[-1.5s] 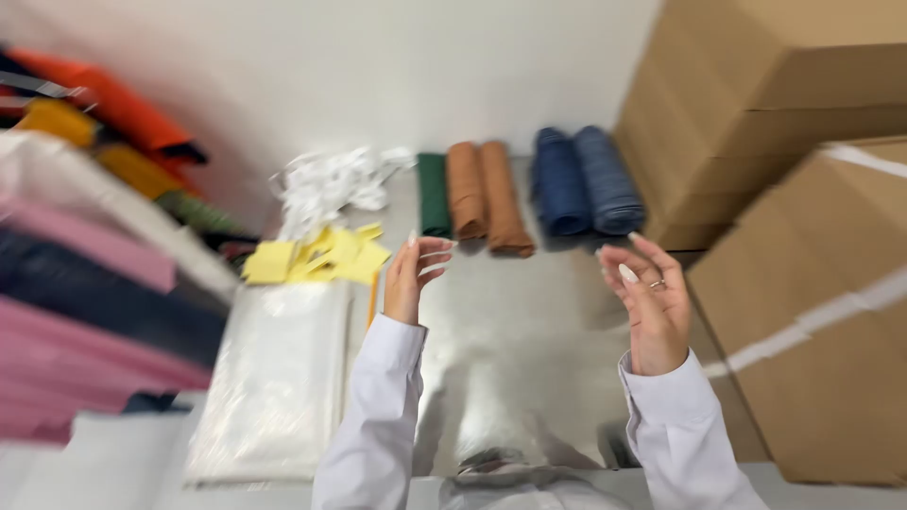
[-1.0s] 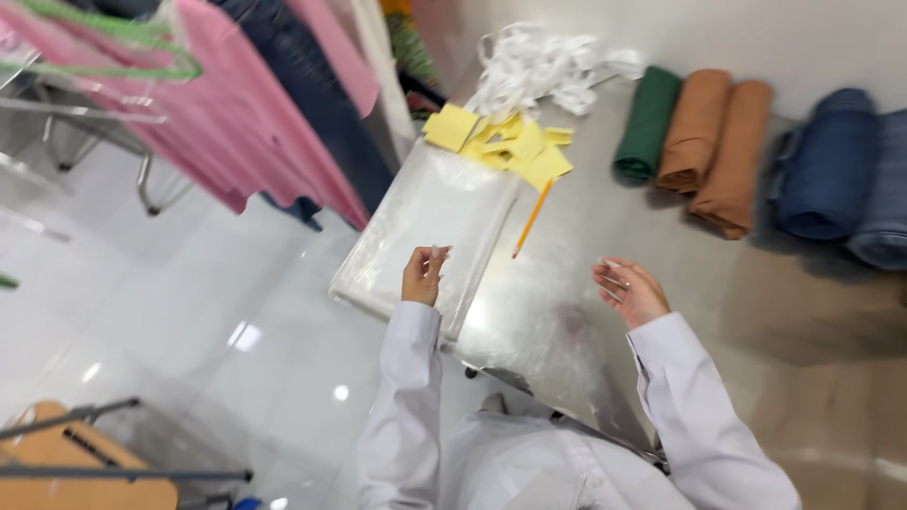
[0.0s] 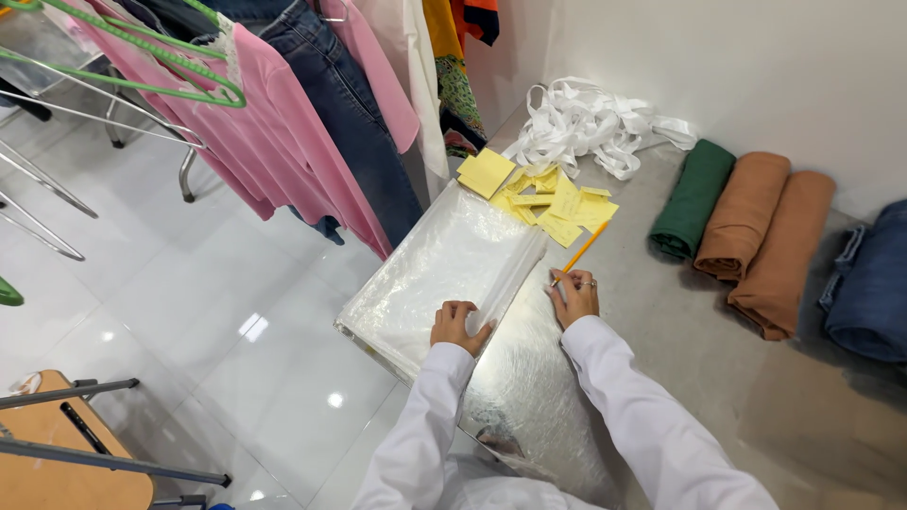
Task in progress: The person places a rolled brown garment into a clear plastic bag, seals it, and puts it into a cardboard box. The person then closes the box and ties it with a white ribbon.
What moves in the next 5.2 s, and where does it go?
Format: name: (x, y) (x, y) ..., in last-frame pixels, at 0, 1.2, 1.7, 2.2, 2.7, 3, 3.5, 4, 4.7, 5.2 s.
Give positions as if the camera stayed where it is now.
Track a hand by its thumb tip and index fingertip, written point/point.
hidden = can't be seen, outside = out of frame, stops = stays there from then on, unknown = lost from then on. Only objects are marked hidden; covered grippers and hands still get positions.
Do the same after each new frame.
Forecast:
clear plastic zip bag: (445, 280) (598, 327) (576, 356) (578, 352) (575, 351) (569, 351) (528, 336) (517, 328) (528, 337) (541, 338)
left hand: (494, 326)/(475, 312) (510, 302)/(511, 303) (622, 400)/(609, 381) (637, 412)/(612, 390) (623, 401)/(610, 384) (607, 391)/(604, 383) (445, 283)/(443, 283) (596, 311)/(592, 300) (633, 319)/(630, 318) (657, 274)/(647, 276)
right hand: (548, 288)/(552, 269) (668, 311)/(651, 303) (651, 365)/(650, 362) (625, 388)/(635, 382) (621, 387)/(632, 374) (633, 372)/(629, 369) (645, 344)/(651, 337) (648, 349)/(656, 337) (657, 292)/(663, 288) (664, 282)/(655, 288)

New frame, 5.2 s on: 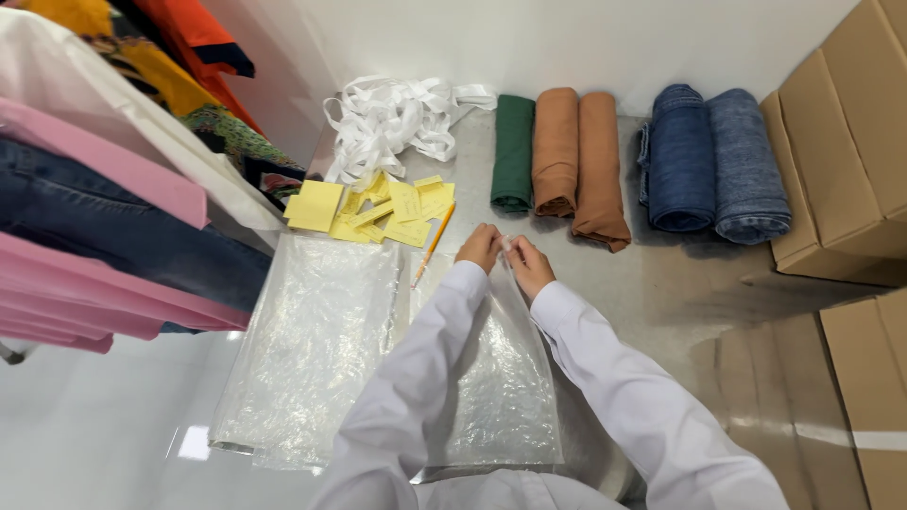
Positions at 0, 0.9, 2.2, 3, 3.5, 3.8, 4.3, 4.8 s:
clear plastic zip bag: (418, 354) (409, 363) (438, 347) stops
left hand: (504, 238)/(498, 243) (491, 238)/(490, 246) (526, 283)/(510, 288) (526, 311)/(533, 316) (536, 309)/(534, 317) (515, 300)/(526, 307) stops
right hand: (508, 246)/(505, 253) (492, 248)/(495, 260) (568, 368)/(581, 368) (521, 333)/(528, 297) (539, 339)/(535, 309) (542, 333)/(536, 309) (523, 336)/(527, 314) (524, 334)/(522, 316)

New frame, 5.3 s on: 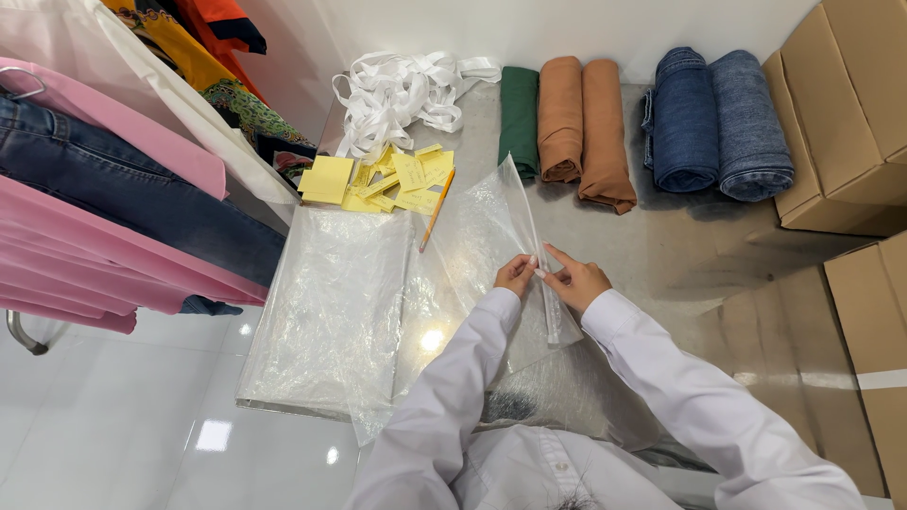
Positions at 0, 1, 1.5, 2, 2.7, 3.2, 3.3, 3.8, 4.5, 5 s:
clear plastic zip bag: (456, 297) (457, 293) (458, 293) (463, 286) (468, 289) (489, 287) (490, 296) (481, 303) (490, 310) (491, 302)
rolled brown garment: (604, 135) (604, 135) (604, 135) (604, 135) (604, 135) (604, 135) (619, 136) (656, 221) (641, 246) (617, 270)
left hand: (537, 253)/(540, 255) (543, 255)/(545, 256) (541, 265)/(542, 260) (553, 248)/(544, 251) (531, 226)/(523, 226) (566, 235)/(550, 243) (569, 244)/(552, 252) (580, 268)/(567, 265) (566, 277)/(566, 283) (599, 269)/(592, 273)
right hand: (547, 277)/(544, 247) (555, 273)/(542, 251) (558, 279)/(542, 260) (565, 273)/(566, 262) (599, 211)/(606, 207) (586, 119)/(623, 124) (583, 122)/(611, 132) (656, 224)/(648, 222) (664, 243)/(647, 238) (620, 260)/(621, 250)

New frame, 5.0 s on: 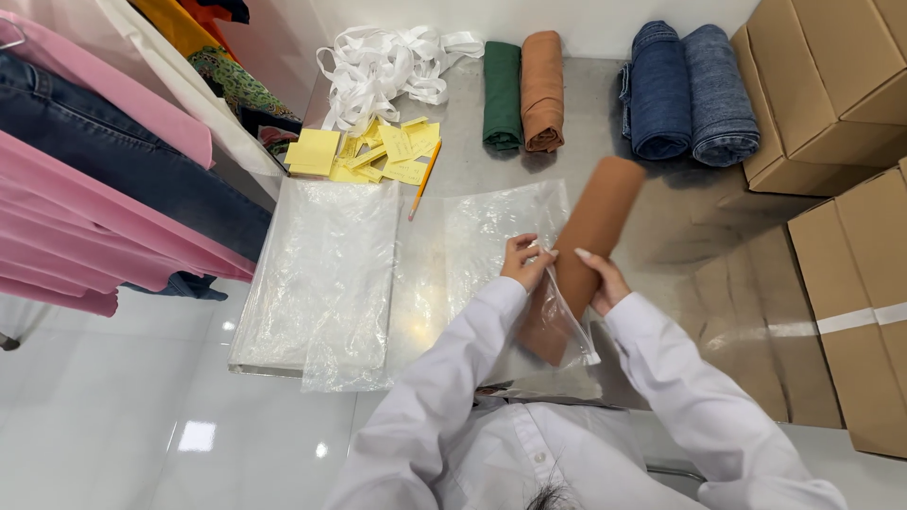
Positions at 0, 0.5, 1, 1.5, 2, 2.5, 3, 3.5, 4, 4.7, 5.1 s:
clear plastic zip bag: (456, 290) (434, 297) (433, 293) (444, 278) (499, 272) (570, 298) (607, 315) (636, 309) (650, 332) (583, 317) (562, 315)
rolled brown garment: (581, 259) (549, 281) (533, 283) (491, 277) (527, 284) (597, 317) (610, 316) (632, 284) (642, 291) (587, 309) (572, 271)
left hand: (555, 257)/(550, 260) (547, 258)/(549, 254) (558, 229)/(554, 242) (598, 260)/(585, 270) (658, 325)/(637, 332) (686, 360)/(707, 329) (700, 396)/(731, 387) (622, 420)/(586, 361) (601, 435)/(605, 421) (533, 355)/(500, 340) (492, 344)/(482, 330)
right hand: (573, 247)/(578, 239) (551, 246)/(549, 253) (527, 260)/(532, 263) (523, 252)/(527, 255) (678, 323)/(663, 315) (613, 302)/(606, 295) (633, 304)/(627, 293) (681, 295)/(648, 303) (676, 281)/(649, 291) (605, 289)/(590, 291) (588, 248)/(583, 259)

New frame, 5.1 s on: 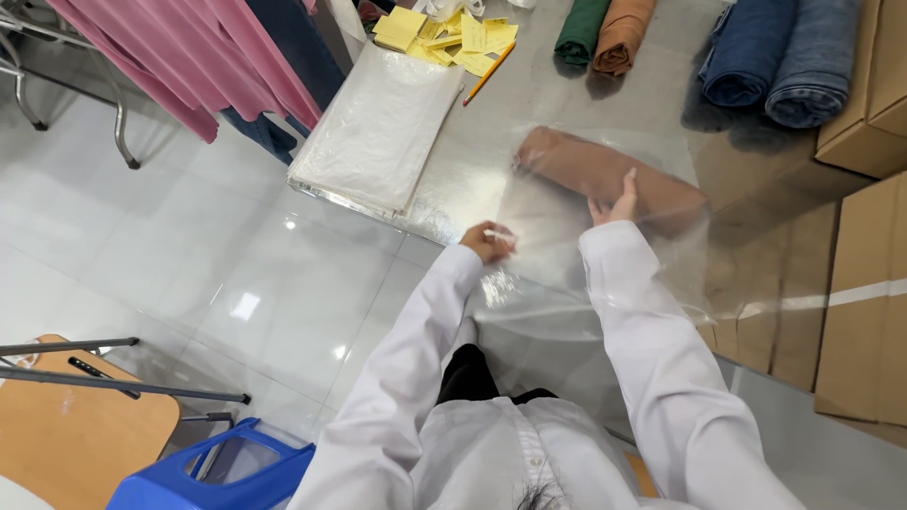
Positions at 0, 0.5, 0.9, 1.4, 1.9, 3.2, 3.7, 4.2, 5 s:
clear plastic zip bag: (588, 234) (590, 236) (580, 248) (574, 240) (567, 227) (553, 245) (566, 233) (566, 222) (559, 228)
rolled brown garment: (609, 180) (585, 192) (570, 193) (570, 193) (570, 193) (585, 155) (598, 143) (603, 152) (603, 152)
left hand: (514, 242)/(509, 230) (525, 189)/(513, 217) (516, 228)/(511, 235) (537, 243)/(529, 231) (613, 302)/(623, 283) (624, 169)/(609, 173) (572, 149)/(550, 132) (508, 252)/(494, 226) (597, 351)/(589, 356)
right hand: (633, 162)/(627, 185) (606, 174)/(617, 203) (607, 305)/(606, 287) (678, 264)/(679, 265) (672, 261)/(671, 270) (645, 267)/(648, 269) (662, 256)/(661, 257) (625, 290)/(621, 286) (617, 315)/(623, 315)

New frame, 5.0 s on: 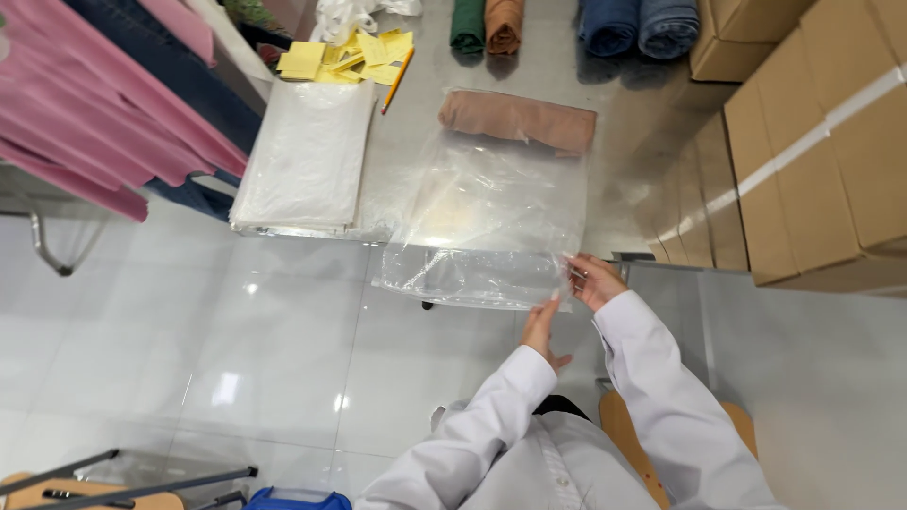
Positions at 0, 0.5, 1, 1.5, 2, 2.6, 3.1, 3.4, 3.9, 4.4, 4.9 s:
clear plastic zip bag: (496, 198) (489, 200) (493, 203) (520, 207) (527, 213) (520, 214) (516, 210) (513, 208) (516, 202) (517, 214) (529, 187)
left hand: (557, 292)/(555, 301) (555, 302)/(551, 308) (549, 306)/(554, 303) (417, 275)/(401, 278) (445, 296)/(444, 304) (451, 292)/(453, 309) (455, 292)/(456, 306) (456, 286)/(459, 301) (418, 275)/(414, 287) (427, 214)/(422, 220) (455, 181)/(448, 190)
right hand: (567, 259)/(573, 257) (554, 227)/(559, 233) (562, 221)/(556, 233) (604, 270)/(605, 253) (473, 330)/(467, 314) (448, 300)/(445, 321) (465, 297)/(462, 293) (482, 283)/(485, 289) (654, 278)/(644, 288) (633, 222)/(635, 226) (600, 198)/(605, 193)

